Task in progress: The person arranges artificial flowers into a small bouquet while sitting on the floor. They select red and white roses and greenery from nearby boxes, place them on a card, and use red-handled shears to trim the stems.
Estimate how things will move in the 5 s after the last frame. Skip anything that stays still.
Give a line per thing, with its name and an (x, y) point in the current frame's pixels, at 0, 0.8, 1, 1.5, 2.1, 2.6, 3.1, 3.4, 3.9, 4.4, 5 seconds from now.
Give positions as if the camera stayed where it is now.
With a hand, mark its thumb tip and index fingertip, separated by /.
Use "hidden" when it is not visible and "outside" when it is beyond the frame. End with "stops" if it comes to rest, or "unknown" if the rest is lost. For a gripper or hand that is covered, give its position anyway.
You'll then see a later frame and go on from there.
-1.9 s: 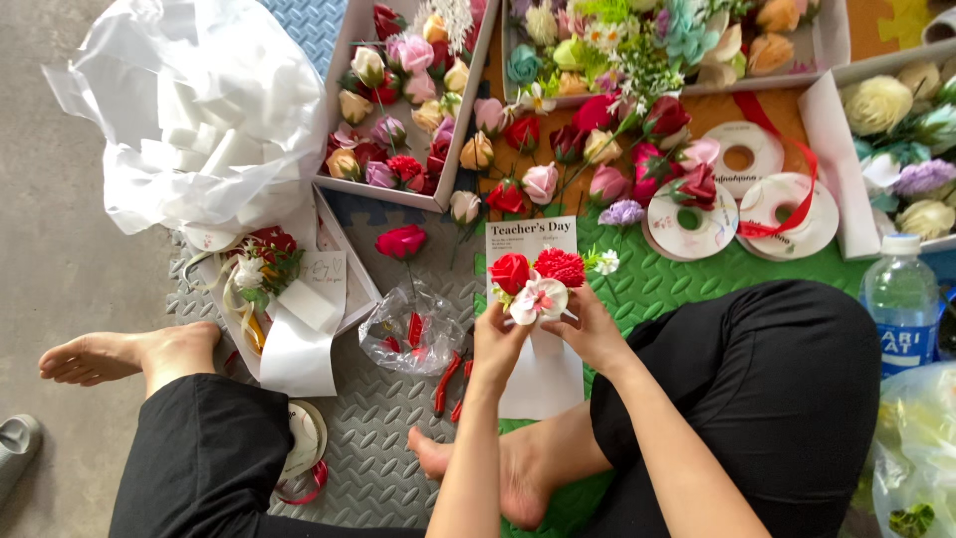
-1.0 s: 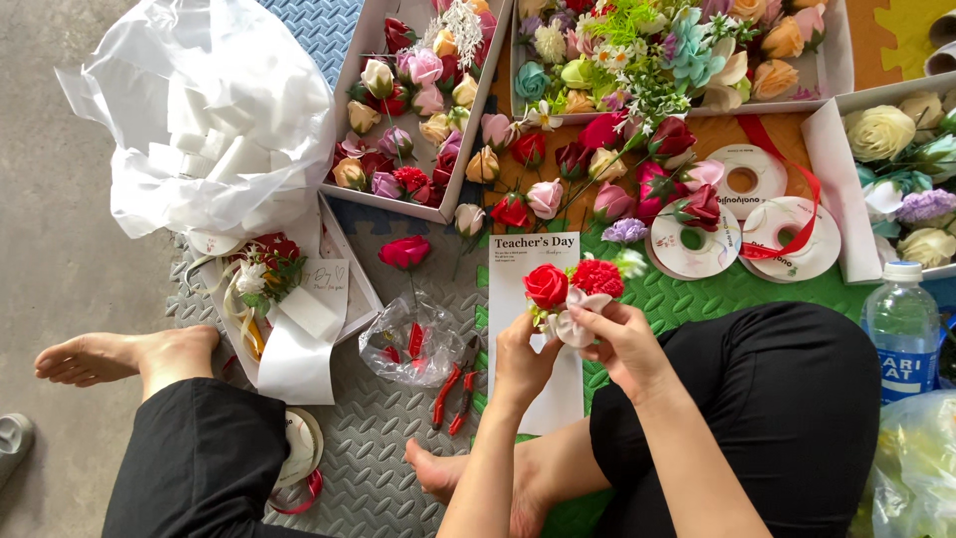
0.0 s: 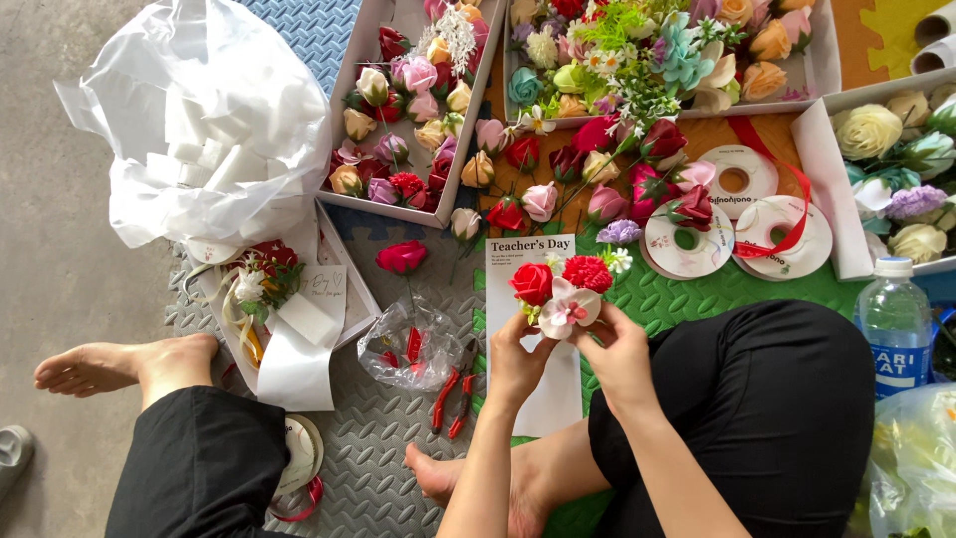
small red and white bouquet on foam block: (562, 294) (539, 302) (544, 309) (537, 293) (530, 317) (530, 315) (543, 322) (533, 320) (538, 309) (529, 304) (529, 303)
left hand: (560, 334)/(546, 316) (558, 345)/(542, 316) (547, 339)/(540, 318) (547, 342)/(532, 300) (537, 357)/(511, 301) (517, 302)/(522, 292) (508, 286)/(503, 271) (511, 278)/(509, 266) (511, 270)/(501, 257) (529, 345)/(504, 350) (533, 353)/(521, 347)
right hand: (564, 326)/(574, 301) (560, 314)/(568, 289) (568, 316)/(566, 313) (544, 321)/(552, 291) (572, 279)/(577, 273) (555, 277)/(558, 275) (560, 281)/(561, 268) (557, 277)/(559, 271) (570, 275)/(564, 262) (565, 334)/(559, 326) (530, 318)/(532, 316)

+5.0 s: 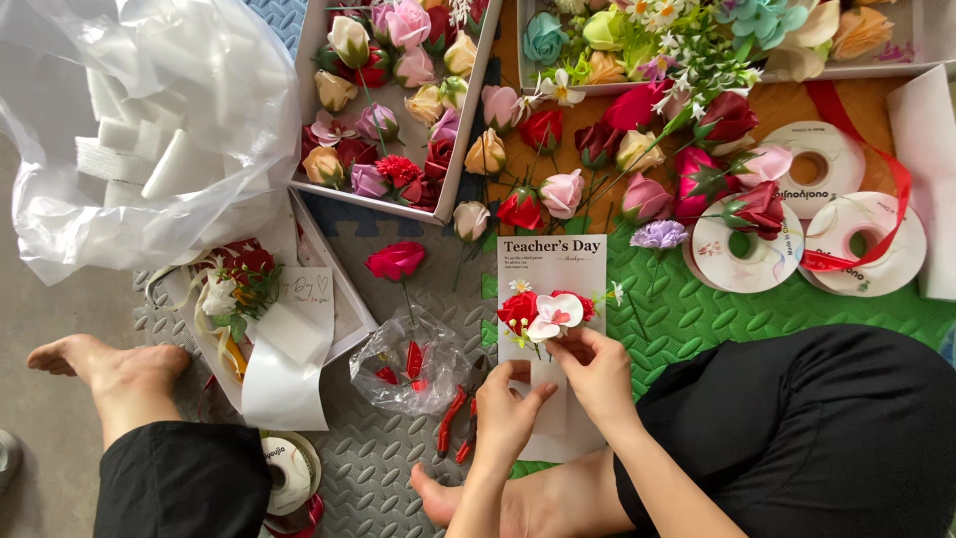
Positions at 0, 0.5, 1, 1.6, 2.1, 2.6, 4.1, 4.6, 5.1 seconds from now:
left hand: (553, 385)/(537, 373) (552, 384)/(536, 371) (553, 388)/(540, 368) (554, 385)/(545, 370) (555, 370)/(541, 347) (558, 372)/(544, 349) (556, 378)/(528, 353) (569, 387)/(555, 354) (564, 387)/(553, 356)
right hand: (549, 343)/(551, 339) (556, 351)/(556, 344) (564, 341)/(569, 339) (563, 351)/(574, 360) (575, 342)/(575, 337) (572, 350)/(569, 346) (571, 355)/(579, 331) (575, 342)/(584, 324) (568, 347)/(578, 332)

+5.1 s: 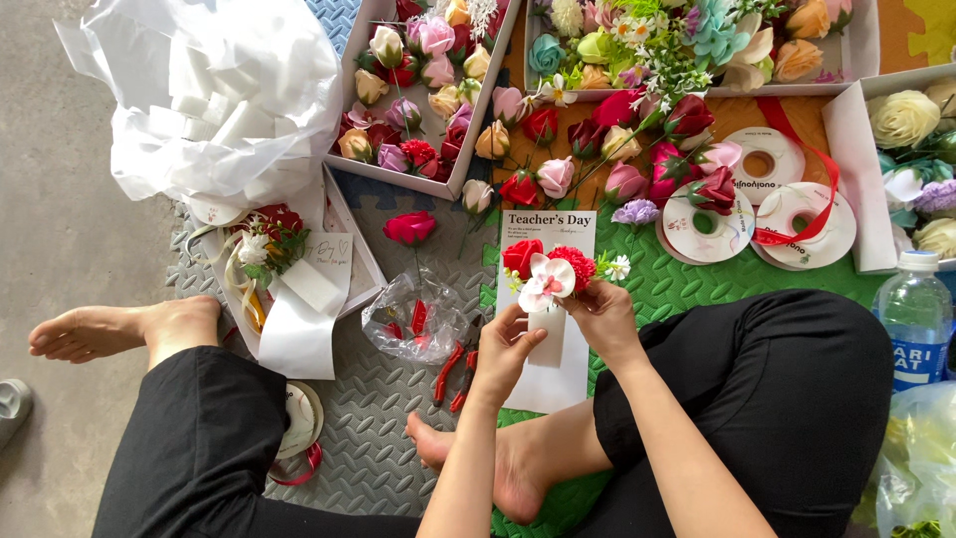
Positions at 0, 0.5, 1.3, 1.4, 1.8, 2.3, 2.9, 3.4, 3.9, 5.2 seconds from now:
small red and white bouquet on foam block: (547, 278) (557, 281) (551, 281) (547, 284) (541, 285) (543, 284) (542, 274) (526, 280) (523, 283) (523, 291)
left hand: (549, 332)/(541, 307) (552, 336)/(544, 312) (552, 331)/(541, 308) (551, 329)/(537, 302) (549, 321)/(523, 285) (552, 324)/(525, 287) (552, 329)/(532, 291) (515, 299)/(512, 291) (521, 295)/(514, 295) (513, 307)/(509, 298)
right hand: (554, 297)/(563, 285) (562, 282)/(571, 267) (569, 300)/(575, 293) (556, 298)/(566, 285) (547, 316)/(557, 308) (558, 302)/(562, 314) (541, 318)/(554, 290) (533, 322)/(538, 300) (530, 327)/(539, 302) (529, 329)/(541, 305)

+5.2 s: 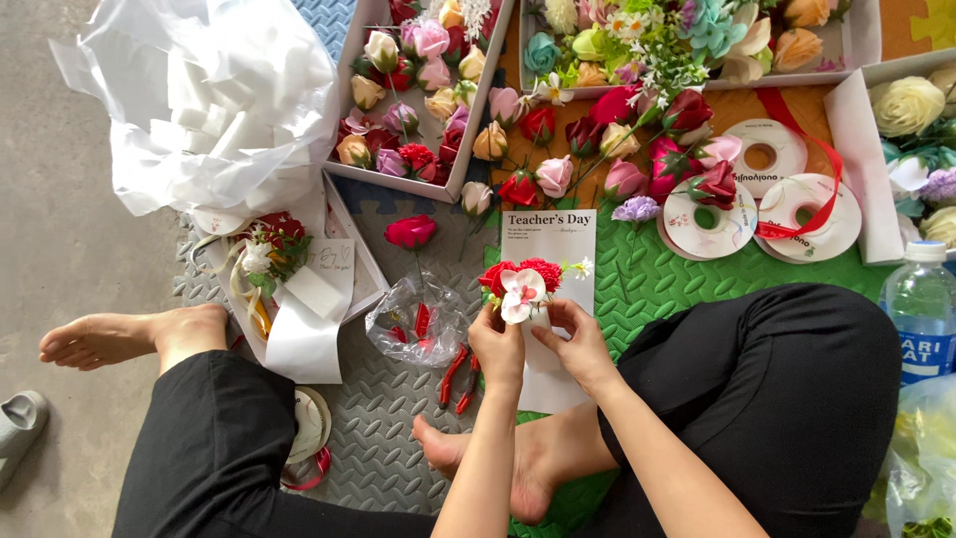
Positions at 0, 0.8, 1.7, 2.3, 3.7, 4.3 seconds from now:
small red and white bouquet on foam block: (521, 291) (533, 276) (255, 328) (262, 325) stops
left hand: (513, 308)/(508, 299) (539, 326)/(524, 302) (281, 329)/(270, 353) (561, 284)/(544, 260) (483, 240)/(469, 217) (521, 231)/(521, 213)
right hand: (529, 330)/(540, 305) (581, 293)/(563, 279) (595, 309)/(588, 289) (590, 295)/(578, 300) (611, 315)/(595, 281) (610, 302)/(599, 278)

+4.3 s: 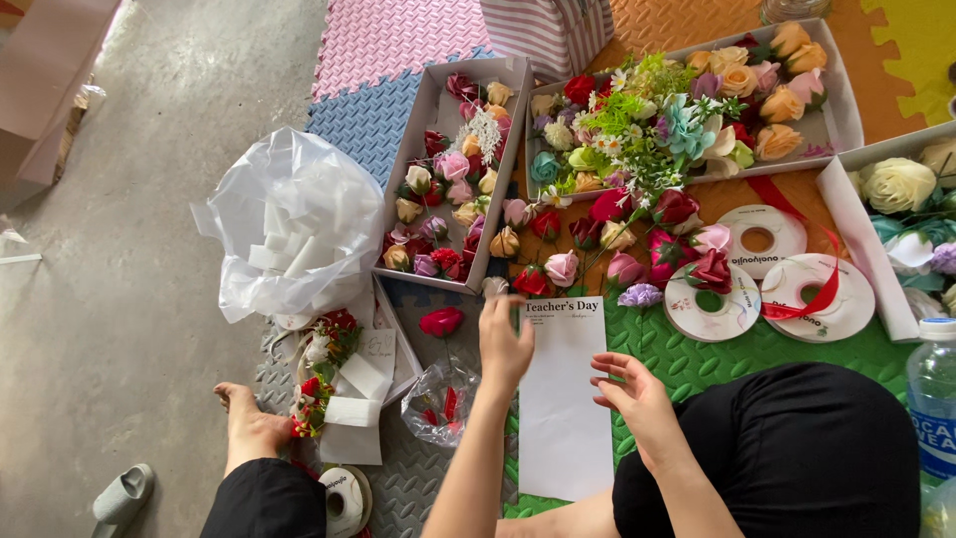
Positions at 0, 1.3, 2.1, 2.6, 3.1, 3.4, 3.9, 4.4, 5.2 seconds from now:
dark red rose: (584, 232) (584, 232) (509, 217) (770, 243) (742, 233) (747, 237) (638, 297) (656, 291) (692, 271)
dark red rose: (674, 208) (674, 208) (674, 208) (674, 208) (675, 212) (662, 198) (588, 278) (605, 283) (644, 258)
left hand: (525, 319)/(524, 303) (586, 277)/(574, 287) (518, 272)/(519, 280) (616, 262)/(616, 261) (634, 255)/(635, 248) (639, 234)/(639, 236) (594, 300)/(599, 302) (595, 325)/(607, 321) (537, 267)/(548, 264)
right hand: (604, 383)/(594, 361) (590, 376)/(578, 368) (629, 357)/(622, 339) (734, 262)/(721, 262) (706, 258)/(696, 255) (697, 268)/(698, 257) (620, 298)/(620, 300) (592, 324)/(601, 321) (631, 301)/(626, 288)

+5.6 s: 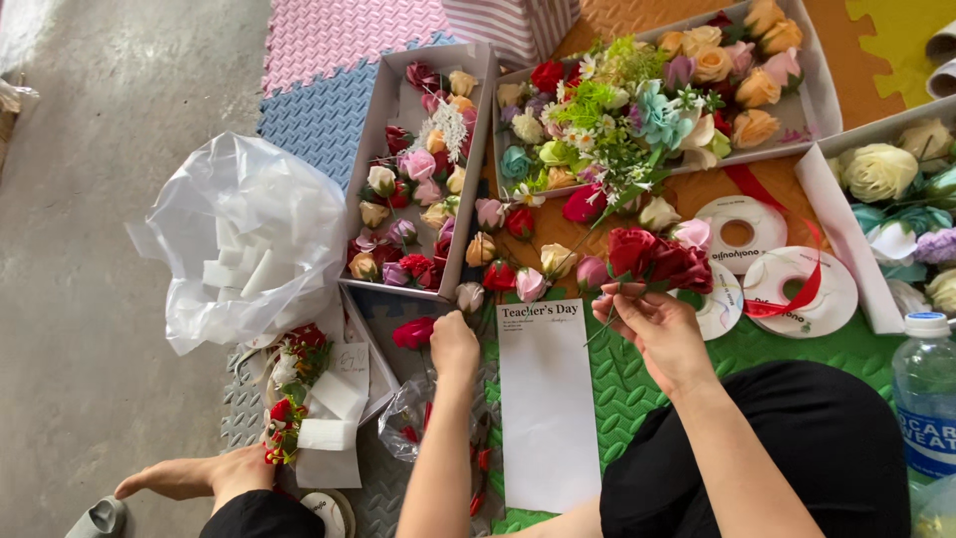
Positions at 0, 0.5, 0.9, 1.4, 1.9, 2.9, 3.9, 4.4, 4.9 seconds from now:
dark red rose: (675, 265) (640, 286) (618, 304) (597, 321) (589, 314) (571, 349) (563, 352) stops
dark red rose: (632, 251) (592, 284) (567, 292) (547, 293) (531, 320) (521, 362) stops
white rose: (469, 296) (566, 335) (576, 348) (547, 343) (551, 338) (548, 361) (540, 364) stops
greenery sprig with tiny white flowers: (624, 166) (624, 166) (624, 166) (624, 166) (624, 166) (624, 166) (624, 166) (622, 172) (628, 118)
left hand: (461, 330)/(460, 329) (555, 354)/(564, 354) (568, 350)/(574, 336) (552, 351)/(555, 348) (562, 375)/(543, 350) (556, 406)/(540, 392) (648, 431)/(640, 409) (642, 430)/(647, 413) (647, 434)/(648, 418)
right hand: (613, 299)/(606, 285) (585, 328)/(582, 307) (592, 333)/(584, 316) (573, 348)/(567, 323) (556, 397)/(544, 363) (575, 415)/(574, 386) (683, 170)/(654, 166) (637, 168)/(622, 154) (647, 60)/(642, 52)

